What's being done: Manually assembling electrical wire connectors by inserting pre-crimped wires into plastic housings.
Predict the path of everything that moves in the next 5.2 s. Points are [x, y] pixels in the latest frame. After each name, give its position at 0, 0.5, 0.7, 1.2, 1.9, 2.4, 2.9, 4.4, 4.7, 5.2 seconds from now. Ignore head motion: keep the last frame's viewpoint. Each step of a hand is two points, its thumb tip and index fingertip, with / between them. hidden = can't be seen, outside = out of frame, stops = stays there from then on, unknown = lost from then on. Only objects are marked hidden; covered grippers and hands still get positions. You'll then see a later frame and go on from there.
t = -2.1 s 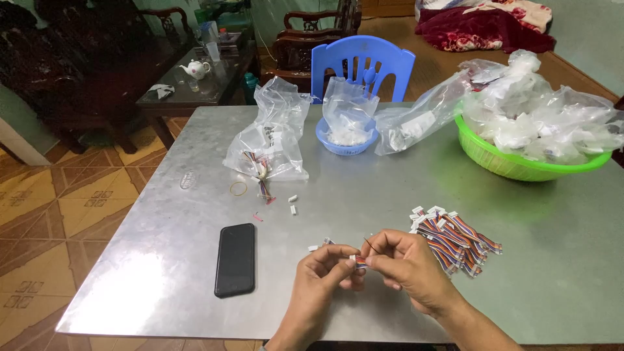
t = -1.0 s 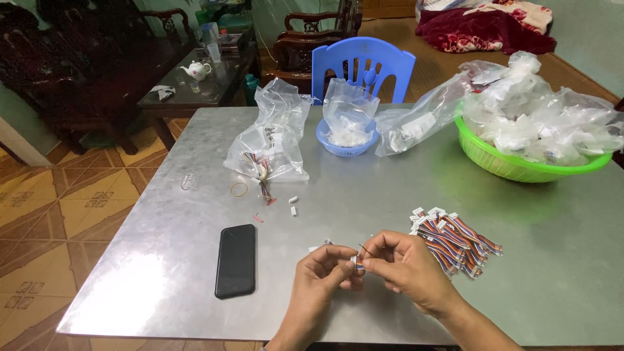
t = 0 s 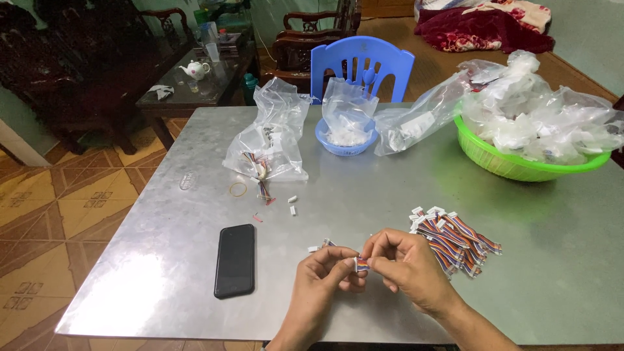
multicolored wire harness with white connectors: [362, 264] [361, 265] [361, 265] [358, 265] [406, 234] hidden hidden hidden hidden hidden
multicolored wire harness with white connectors: [329, 244] [329, 244] [329, 244] [329, 244] [329, 244] [356, 250] [367, 248] [365, 256] [368, 257] [359, 246]
small white connector housing: [312, 249] [312, 249] [312, 249] [312, 249] [305, 254] [317, 257] hidden hidden [325, 259] hidden
left hand: [354, 258]/[360, 261] [353, 259]/[359, 259] [354, 259]/[360, 259] [356, 267]/[356, 262] [315, 254]/[316, 249] [328, 261]/[327, 250] [347, 264]/[352, 256] [363, 274]/[363, 278] [367, 276]/[367, 282] [359, 267]/[352, 272]
right hand: [368, 262]/[375, 269] [364, 263]/[374, 270] [365, 262]/[371, 269] [359, 265]/[364, 272] [392, 235]/[393, 236] [369, 255]/[373, 257] [377, 239]/[377, 236] [354, 257]/[361, 267] [362, 247]/[369, 256] [351, 259]/[361, 269]

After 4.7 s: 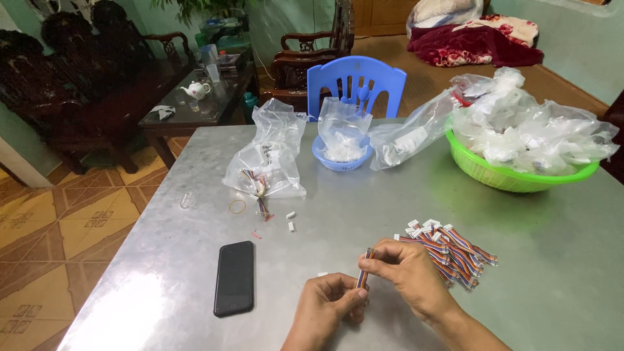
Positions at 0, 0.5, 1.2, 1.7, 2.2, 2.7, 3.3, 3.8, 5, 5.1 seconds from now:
multicolored wire harness with white connectors: [364, 272] [354, 262] [348, 261] [361, 268] [387, 253] [373, 260] [364, 269] [366, 271] [363, 267] [364, 265]
small white connector housing: [323, 275] hidden hidden hidden hidden [341, 267] [344, 268] [345, 270] [352, 275] [346, 271]
left hand: [365, 292]/[365, 297] [357, 282]/[350, 287] [345, 271]/[349, 278] [356, 279]/[358, 291] [322, 279]/[325, 277] [338, 269]/[346, 263] [345, 271]/[348, 260] [347, 274]/[349, 263] [350, 273]/[349, 278] [350, 273]/[348, 267]
right hand: [359, 262]/[367, 271] [349, 275]/[358, 284] [357, 265]/[365, 277] [358, 261]/[356, 265] [371, 252]/[371, 248] [363, 270]/[372, 275] [362, 280]/[363, 282] [361, 284]/[363, 285] [357, 275]/[359, 275] [359, 274]/[360, 274]

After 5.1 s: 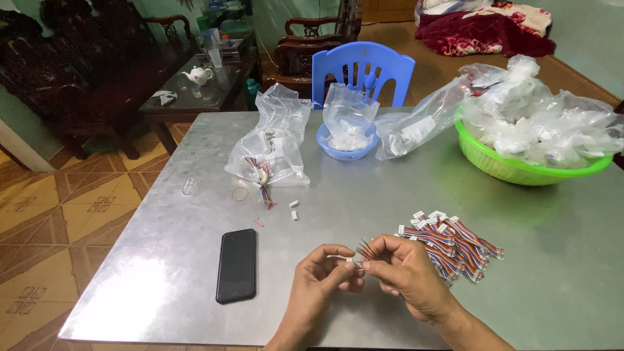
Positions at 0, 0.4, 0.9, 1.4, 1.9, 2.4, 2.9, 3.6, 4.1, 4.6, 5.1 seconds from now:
right hand: [363, 265]/[364, 264] [370, 269]/[383, 268] [363, 267]/[375, 271] [357, 274]/[361, 273] [359, 263]/[358, 270] [370, 267]/[371, 267] [366, 265]/[369, 267] [360, 267]/[365, 272] [362, 266]/[364, 269] [368, 265]/[372, 264] [367, 266]/[379, 266]

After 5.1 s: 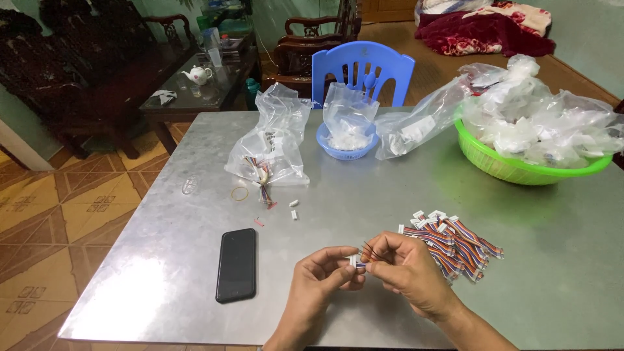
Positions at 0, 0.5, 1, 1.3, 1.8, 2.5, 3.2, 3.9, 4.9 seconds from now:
left hand: [355, 266]/[358, 252] [355, 267]/[358, 255] [354, 262]/[356, 263] [355, 266]/[357, 257] [355, 266]/[359, 251] [357, 266]/[359, 261] [354, 261]/[357, 264] [355, 267]/[357, 253] [358, 262]/[360, 263]
right hand: [367, 266]/[379, 266] [362, 268]/[371, 271] [360, 270]/[368, 269] [368, 263]/[371, 264] [370, 264]/[386, 268] [359, 271]/[361, 271] stops

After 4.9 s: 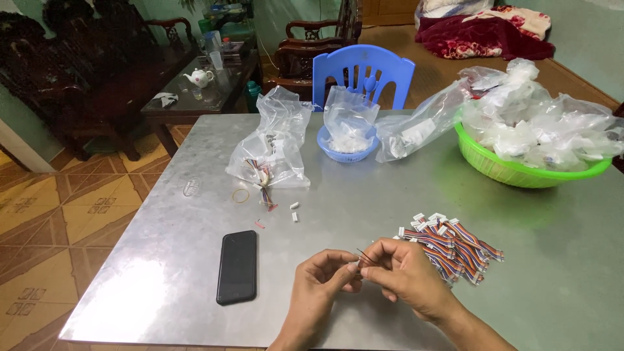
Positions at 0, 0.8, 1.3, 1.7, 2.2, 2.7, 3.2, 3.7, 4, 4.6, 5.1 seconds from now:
right hand: [361, 272]/[363, 271] [369, 264]/[373, 269] [368, 267]/[380, 273] [369, 267]/[380, 273] [367, 264]/[367, 269] [365, 262]/[368, 268] [364, 266]/[367, 270] [360, 266]/[367, 272] [362, 266]/[364, 269] [366, 263]/[373, 272] [365, 263]/[370, 271]

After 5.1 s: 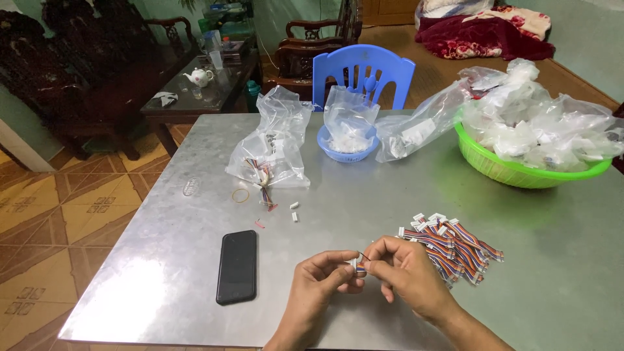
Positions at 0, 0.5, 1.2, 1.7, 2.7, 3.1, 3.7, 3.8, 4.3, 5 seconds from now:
multicolored wire harness with white connectors: [362, 269] [359, 270] [358, 269] [362, 272] [361, 271] [356, 267] [363, 265] [387, 250] hidden hidden
small white connector housing: [353, 264] [353, 266] [355, 267] [353, 264] [355, 267] [350, 263] [354, 262] [375, 246] hidden hidden
pile of multicolored wire harnesses: [452, 249] [452, 249] [452, 249] [452, 249] [452, 249] [452, 249] [452, 249] [452, 249] [444, 249] [361, 248]
left hand: [354, 267]/[359, 257] [352, 268]/[361, 262] [355, 263]/[359, 269] [357, 266]/[356, 260] [355, 267]/[360, 262] [350, 264]/[353, 258] [352, 268]/[351, 248] [348, 265]/[346, 243] [349, 266]/[352, 261] [353, 270]/[348, 230]
right hand: [365, 263]/[370, 271] [360, 267]/[366, 272] [361, 268]/[365, 271] [366, 266]/[374, 274] [363, 267]/[370, 276] [359, 267]/[364, 277] [360, 266]/[367, 274] [382, 251]/[391, 261] [426, 256]/[455, 223] [364, 267]/[354, 234]

